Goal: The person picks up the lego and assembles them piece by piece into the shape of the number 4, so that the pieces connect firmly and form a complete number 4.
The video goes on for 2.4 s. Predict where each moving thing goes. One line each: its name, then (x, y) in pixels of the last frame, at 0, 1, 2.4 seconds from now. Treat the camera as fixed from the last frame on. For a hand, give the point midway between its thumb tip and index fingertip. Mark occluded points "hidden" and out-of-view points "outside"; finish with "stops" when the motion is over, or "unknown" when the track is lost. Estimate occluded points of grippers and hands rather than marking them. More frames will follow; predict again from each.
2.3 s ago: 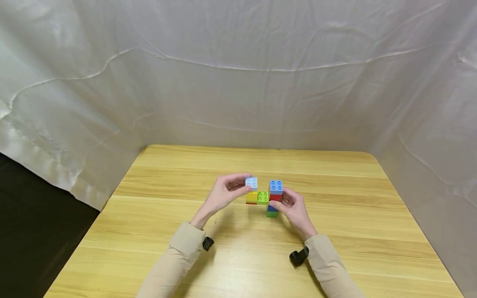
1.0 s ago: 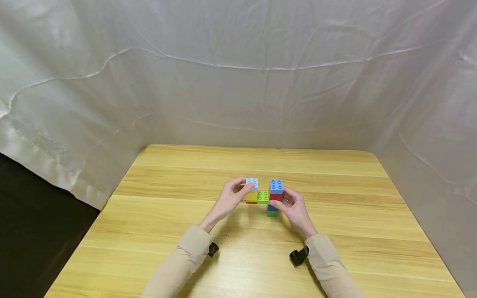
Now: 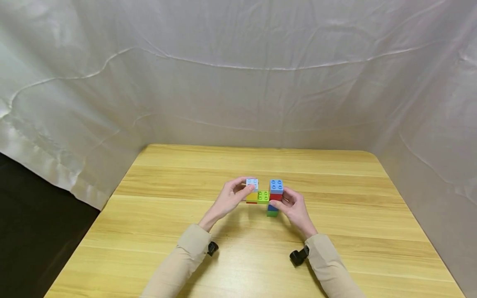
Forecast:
left hand: (256, 184) (254, 195) (250, 188)

